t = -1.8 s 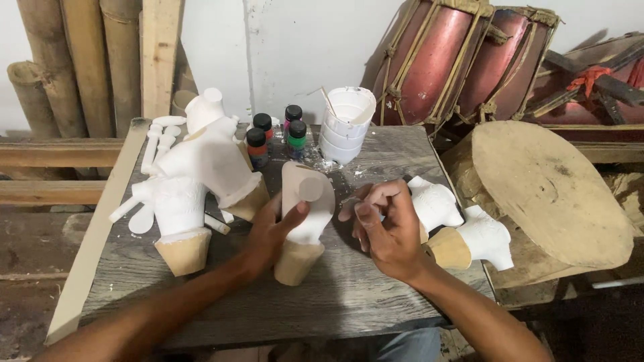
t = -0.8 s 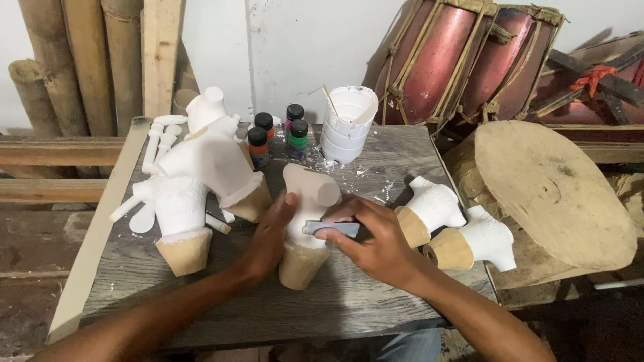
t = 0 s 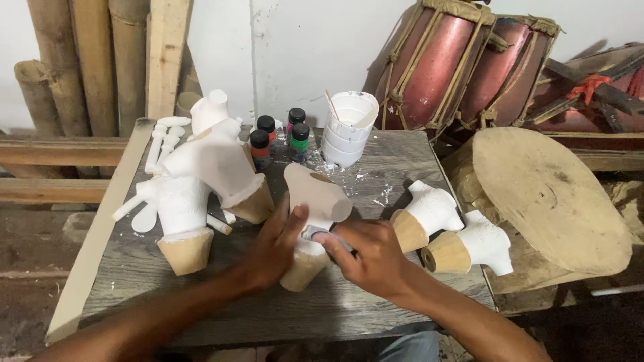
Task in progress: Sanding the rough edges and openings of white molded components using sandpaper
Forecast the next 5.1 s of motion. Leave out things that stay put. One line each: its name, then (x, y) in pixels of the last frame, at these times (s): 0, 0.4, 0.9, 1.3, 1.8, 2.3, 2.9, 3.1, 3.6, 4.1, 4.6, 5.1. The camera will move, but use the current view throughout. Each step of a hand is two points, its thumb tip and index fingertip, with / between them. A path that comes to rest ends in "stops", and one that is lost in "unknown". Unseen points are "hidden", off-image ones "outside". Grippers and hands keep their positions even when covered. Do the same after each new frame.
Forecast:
folded gray sandpaper: (324, 235) (341, 231) (345, 234) (324, 243) (330, 231) (332, 234) (341, 220) (327, 228) (346, 224) (333, 225) (351, 225) (345, 222)
left hand: (305, 195)/(317, 189) (305, 199)/(320, 204) (314, 197)/(328, 200) (299, 190)/(315, 198) (306, 188)/(314, 187) (299, 202)/(308, 209) (302, 193)/(308, 210) (294, 189)/(301, 206) (308, 198)/(317, 204) (295, 190)/(322, 208) (301, 191)/(319, 196) (307, 191)/(294, 195)
right hand: (320, 234)/(335, 247) (330, 224)/(340, 241) (344, 233)/(351, 248) (312, 242)/(325, 249) (323, 229)/(327, 238) (324, 234)/(321, 237) (334, 219)/(350, 241) (316, 226)/(333, 247) (339, 221)/(356, 242) (325, 222)/(342, 239) (331, 214)/(358, 243) (328, 216)/(347, 233)

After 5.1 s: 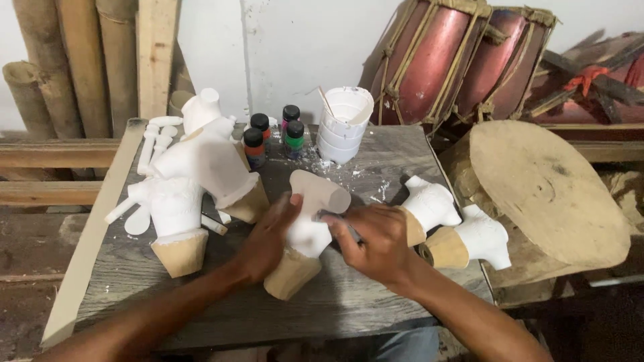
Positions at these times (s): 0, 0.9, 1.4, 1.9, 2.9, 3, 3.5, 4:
white puppet torso with wooden base: (307, 231) (309, 235) (303, 219) (305, 225) (292, 211) (294, 211) (305, 221) (302, 213)
folded gray sandpaper: (339, 222) (335, 225) (318, 242) (336, 230) (314, 241) (314, 243) (335, 234) (323, 225)
left hand: (300, 191)/(288, 194) (302, 193)/(311, 197) (291, 192)/(298, 195) (293, 195)/(304, 193) (274, 186)/(284, 180) (281, 194)/(284, 187) (303, 214)/(297, 189) (298, 206)/(289, 179)
right hand: (322, 217)/(342, 233) (335, 229)/(355, 245) (307, 241)/(330, 255) (321, 226)/(346, 247) (300, 239)/(326, 253) (300, 238)/(325, 254) (337, 236)/(355, 249) (317, 225)/(328, 240)

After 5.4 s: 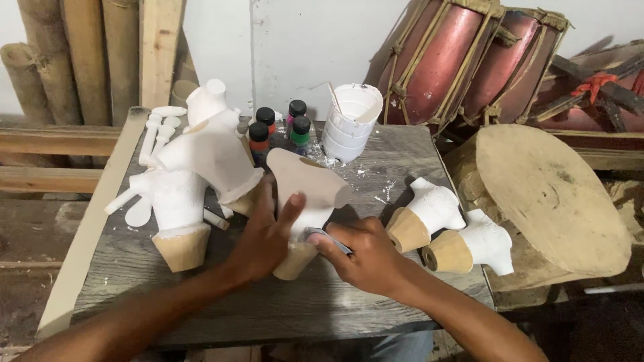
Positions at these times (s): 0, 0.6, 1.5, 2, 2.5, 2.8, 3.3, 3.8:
white puppet torso with wooden base: (305, 209) (312, 223) (310, 212) (314, 222) (311, 216) (312, 220) (312, 220) (306, 215)
folded gray sandpaper: (326, 238) (334, 227) (328, 237) (345, 225) (340, 227) (343, 222) (344, 218) (349, 225)
left hand: (297, 191)/(290, 177) (311, 195)/(307, 186) (303, 195)/(288, 180) (311, 199)/(298, 184) (311, 199)/(297, 182) (311, 199)/(303, 189) (314, 199)/(302, 191) (303, 200)/(291, 197)
right hand: (312, 234)/(337, 252) (326, 226)/(353, 252) (313, 235)/(334, 257) (340, 227)/(363, 249) (328, 226)/(347, 249) (334, 220)/(350, 246) (332, 215)/(354, 239) (333, 216)/(353, 248)

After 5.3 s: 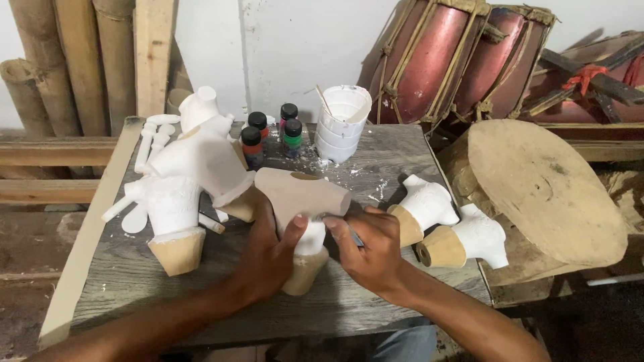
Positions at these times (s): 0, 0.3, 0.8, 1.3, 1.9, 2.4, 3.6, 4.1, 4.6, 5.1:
white puppet torso with wooden base: (305, 223) (299, 218) (306, 222) (297, 222) (309, 206) (312, 200) (305, 201) (314, 212) (308, 201) (291, 201)
folded gray sandpaper: (344, 227) (336, 228) (351, 229) (372, 182) (345, 217) (339, 219) (386, 197) (382, 197) (371, 209) (367, 205)
left hand: (299, 213)/(291, 191) (296, 215)/(279, 197) (295, 209)/(283, 183) (288, 187)/(306, 190) (290, 198)/(302, 157) (314, 233)/(311, 198) (331, 233)/(293, 219) (293, 212)/(288, 171) (328, 230)/(268, 153) (314, 221)/(263, 151)
right hand: (331, 219)/(342, 242) (322, 223)/(350, 252) (332, 219)/(335, 238) (383, 181)/(354, 205) (336, 213)/(327, 187) (339, 223)/(323, 193) (379, 193)/(361, 184) (375, 193)/(358, 173) (362, 197)/(350, 177) (357, 202)/(334, 200)

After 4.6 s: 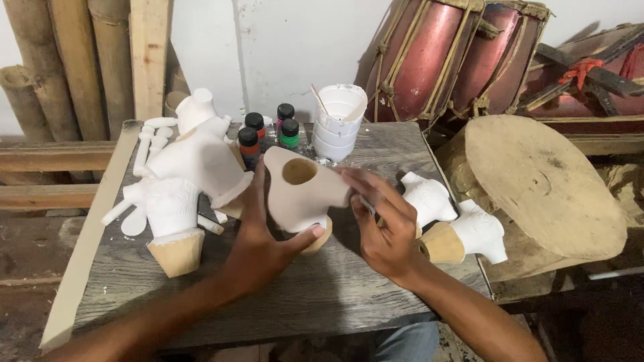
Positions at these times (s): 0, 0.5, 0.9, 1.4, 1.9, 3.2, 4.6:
white puppet torso with wooden base: (304, 198) (288, 199) (299, 207) (282, 215) (296, 226) (311, 236) (307, 233)
folded gray sandpaper: (366, 205) (362, 201) (361, 219) (359, 208) (366, 206) (361, 228) (354, 240)
left hand: (324, 227)/(264, 152) (310, 218)/(259, 150) (317, 239)/(276, 166) (304, 233)/(272, 177) (315, 253)/(287, 191) (330, 274)/(308, 219) (321, 261)/(302, 219)
right hand: (356, 193)/(344, 174) (352, 198)/(329, 197) (337, 204)/(330, 203) (362, 210)/(331, 207) (346, 205)/(359, 189) (341, 225)/(348, 228) (342, 238)/(338, 235)

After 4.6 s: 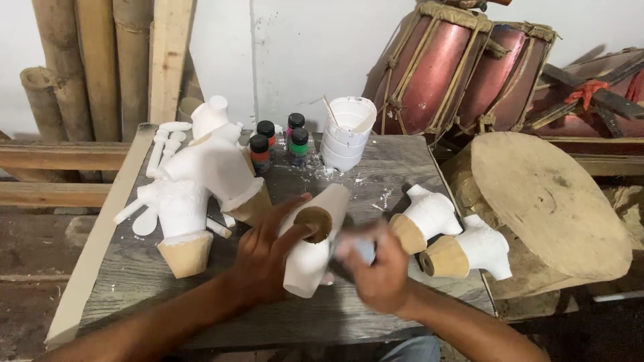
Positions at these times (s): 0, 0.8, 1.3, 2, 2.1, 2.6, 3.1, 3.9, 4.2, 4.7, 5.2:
white puppet torso with wooden base: (315, 239) (319, 221) (308, 255) (324, 272) (322, 272) (319, 280) (314, 277) (318, 271) (315, 267) (319, 264) (320, 261)
folded gray sandpaper: (360, 248) (364, 210) (347, 229) (351, 221) (350, 226) (357, 221) (353, 227) (359, 218) (352, 215) stops
left hand: (327, 267)/(310, 225) (321, 264)/(317, 206) (305, 198)/(324, 178) (322, 224)/(335, 211) (317, 221)/(334, 209) (319, 233)/(338, 224) (331, 233)/(341, 217) (309, 218)/(326, 210) (314, 211)/(328, 199) (311, 219)/(320, 195) (313, 223)/(321, 190)
right hand: (349, 245)/(345, 242) (351, 203)/(349, 195) (328, 228)/(341, 215) (334, 220)/(346, 213) (332, 223)/(343, 221) (337, 215)/(344, 217) (333, 221)/(341, 218) (340, 208)/(345, 208) (335, 202)/(339, 205) stops

